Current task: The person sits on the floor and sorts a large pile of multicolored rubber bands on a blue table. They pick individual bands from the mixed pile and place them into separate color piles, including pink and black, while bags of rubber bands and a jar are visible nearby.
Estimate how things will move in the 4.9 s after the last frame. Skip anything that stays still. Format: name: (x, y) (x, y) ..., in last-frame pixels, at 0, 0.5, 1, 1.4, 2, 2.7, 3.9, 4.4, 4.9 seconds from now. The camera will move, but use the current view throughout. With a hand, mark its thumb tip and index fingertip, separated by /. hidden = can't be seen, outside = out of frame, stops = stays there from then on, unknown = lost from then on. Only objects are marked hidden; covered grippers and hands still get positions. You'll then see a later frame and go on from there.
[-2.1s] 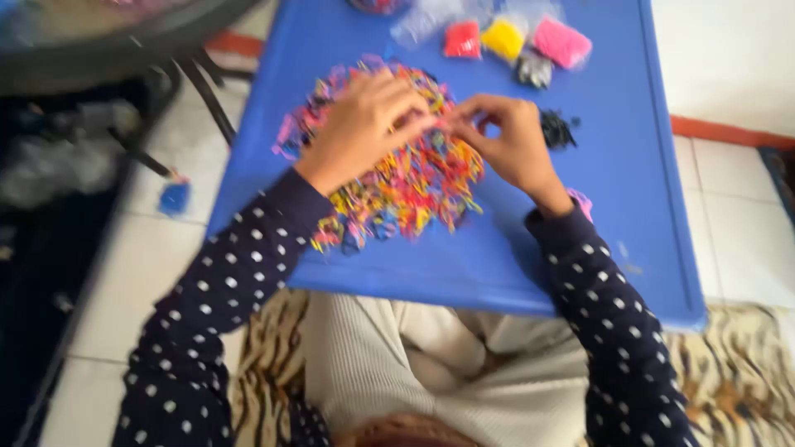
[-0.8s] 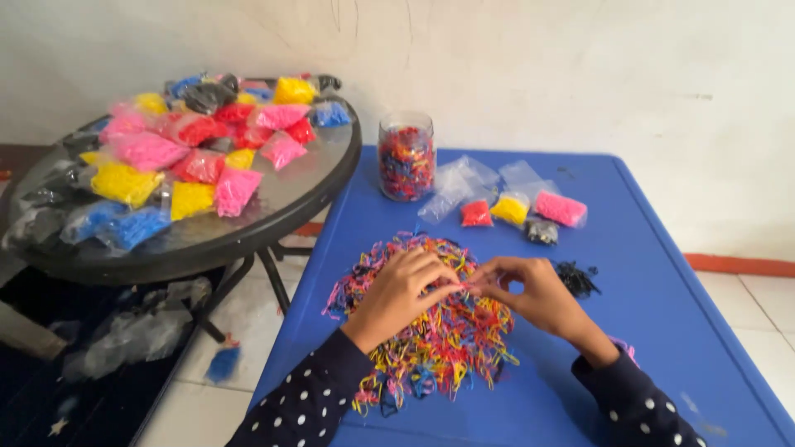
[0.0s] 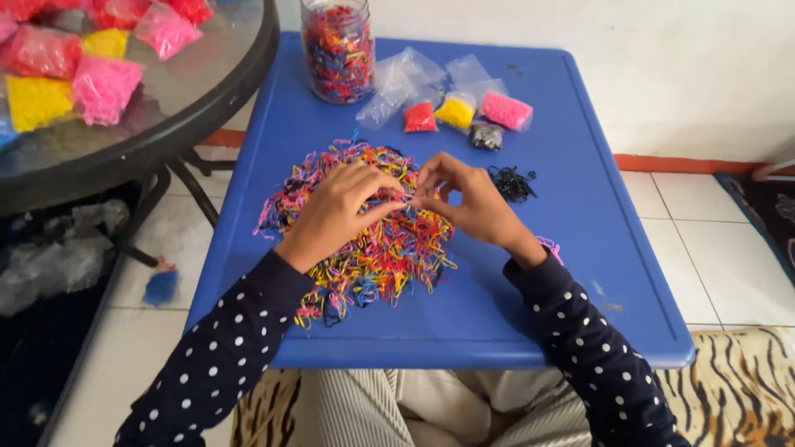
pink rubber band: (411, 200) (408, 195) (536, 220) hidden hidden hidden hidden hidden hidden
pink rubber band: hidden hidden hidden hidden hidden (390, 208) (394, 200) (430, 197) (545, 249)
left hand: (404, 207)/(404, 192) (396, 200)/(397, 193) (392, 198)/(389, 198) (391, 196)/(387, 196) (375, 177)/(368, 181) (382, 188)/(373, 194) (395, 201)/(383, 198) stops
right hand: (417, 205)/(419, 178) (415, 201)/(416, 181) (538, 226)/(541, 224) (547, 224)/(540, 222) (365, 256)/(378, 230) (388, 213)/(393, 211) (410, 221)/(395, 195) (428, 200)/(432, 198) (555, 245)/(552, 250)

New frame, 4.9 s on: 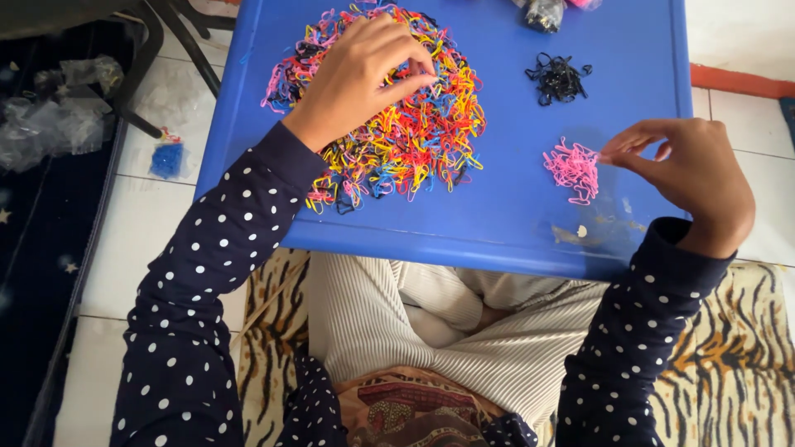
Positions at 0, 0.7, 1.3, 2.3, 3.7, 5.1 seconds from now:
pink rubber band: hidden hidden hidden (436, 67) (601, 154) hidden
left hand: (436, 78)/(421, 71) (434, 79)/(426, 65) (427, 63)/(430, 47) (429, 70)/(429, 60) (432, 73)/(426, 71) (433, 68)/(434, 63)
right hand: (608, 154)/(603, 159) (523, 130)/(531, 124) (430, 89)/(435, 64) (435, 84)/(438, 67) (613, 153)/(601, 157) (476, 83)/(479, 71)

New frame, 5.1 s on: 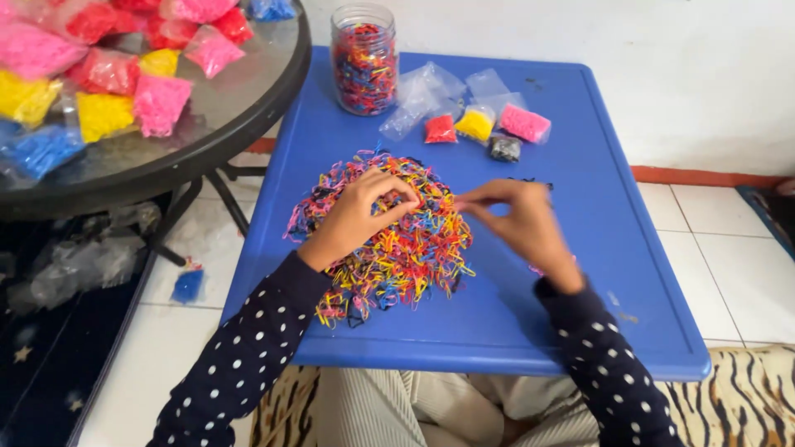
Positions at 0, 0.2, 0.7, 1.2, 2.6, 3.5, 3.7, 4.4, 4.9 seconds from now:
pink rubber band: (457, 204) (537, 213) hidden hidden hidden hidden hidden hidden hidden
right hand: (454, 211)/(455, 203) (534, 220)/(540, 213) (550, 230)/(545, 225) (419, 229)/(428, 216) (514, 207)/(511, 209) (584, 237)/(572, 227) (567, 225)/(559, 222) (562, 280)/(565, 267) (569, 267)/(563, 257)

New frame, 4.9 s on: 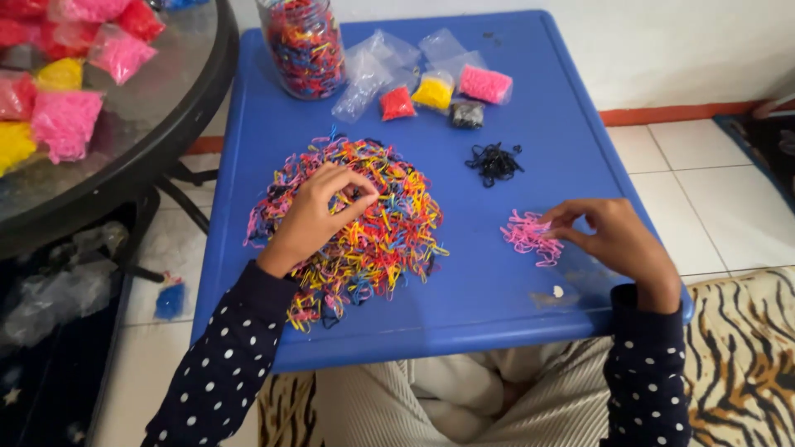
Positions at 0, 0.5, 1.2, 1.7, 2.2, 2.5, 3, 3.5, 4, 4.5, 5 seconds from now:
pink rubber band: hidden hidden (403, 219) (394, 206) (381, 214) (427, 198) (548, 218) hidden hidden hidden hidden
left hand: (372, 199)/(372, 200) (374, 196)/(372, 192) (358, 189)/(361, 189) (370, 195)/(369, 194) (380, 216)/(379, 203) (378, 211)/(375, 200) (374, 206)/(368, 203) (361, 194)/(364, 193) (352, 187)/(354, 183) (369, 208)/(362, 203) (369, 209)/(365, 195)
right hand: (547, 235)/(540, 225) (451, 220)/(448, 216) (402, 219)/(406, 209) (394, 210)/(394, 202) (387, 217)/(387, 208) (433, 201)/(435, 194) (562, 218)/(553, 217) (466, 199)/(470, 191) (349, 251)/(351, 232) (374, 221)/(377, 211) (380, 208)/(381, 197)

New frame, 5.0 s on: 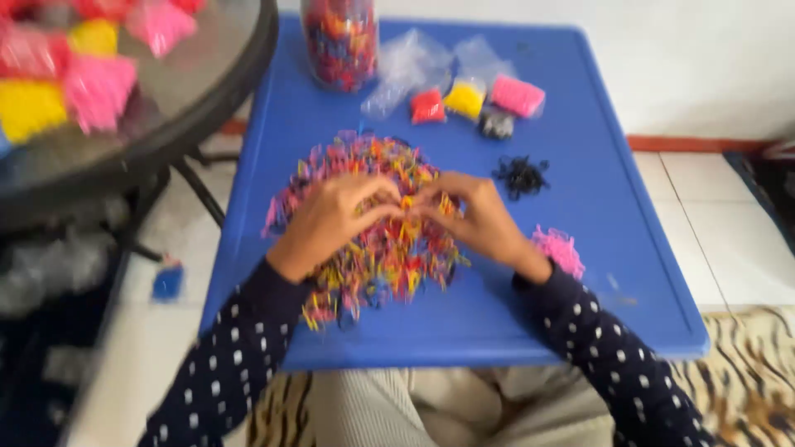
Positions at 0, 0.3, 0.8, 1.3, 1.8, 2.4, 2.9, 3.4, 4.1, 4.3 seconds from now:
black rubber band: hidden (407, 205) (408, 214) (533, 163) hidden hidden hidden hidden hidden hidden
small clump of multicolored rubber bands: hidden hidden hidden hidden hidden hidden (400, 202) (392, 196) (384, 182) hidden
left hand: (401, 215)/(398, 200) (404, 215)/(400, 200) (404, 219)/(398, 199) (407, 218)/(393, 205) (403, 207)/(397, 198) (380, 248)/(378, 223) (390, 205)/(386, 196) (388, 201)/(387, 191) (382, 199)/(383, 179) (382, 204)/(382, 198)
right hand: (413, 214)/(415, 204) (423, 204)/(421, 200) (412, 215)/(417, 210) (538, 158)/(542, 159) (540, 148)/(540, 143) (453, 195)/(457, 193) (428, 210)/(434, 209) (396, 243)/(410, 233) (404, 225)/(408, 214) (410, 212)/(410, 202)

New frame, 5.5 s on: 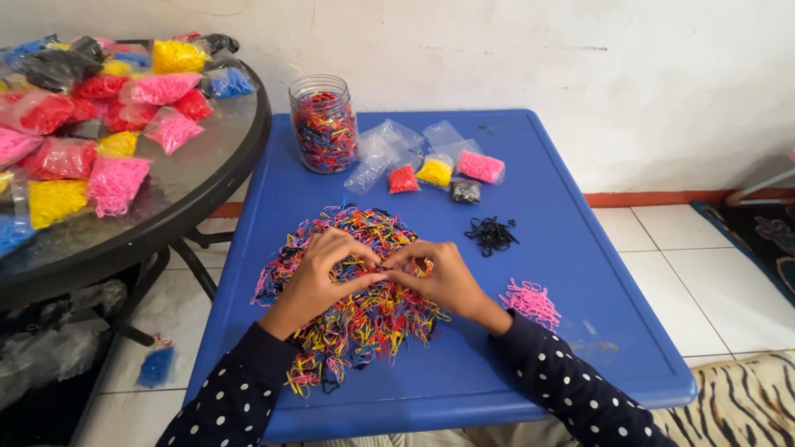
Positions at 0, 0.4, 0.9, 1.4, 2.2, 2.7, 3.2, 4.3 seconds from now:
black rubber band: (381, 268) (382, 273) (450, 242) (502, 219) hidden hidden hidden hidden
left hand: (382, 279)/(380, 264) (379, 276)/(375, 273) (378, 268)/(375, 257) (381, 273)/(380, 268) (384, 287)/(380, 270) (385, 296)/(375, 285) (377, 287)/(374, 278) (373, 271)/(370, 265)
right hand: (384, 275)/(384, 266) (379, 281)/(379, 269) (404, 268)/(405, 262) (506, 217)/(506, 213) (396, 287)/(403, 276) (388, 295)/(394, 286) (385, 293)/(395, 282) (375, 311)/(381, 291)

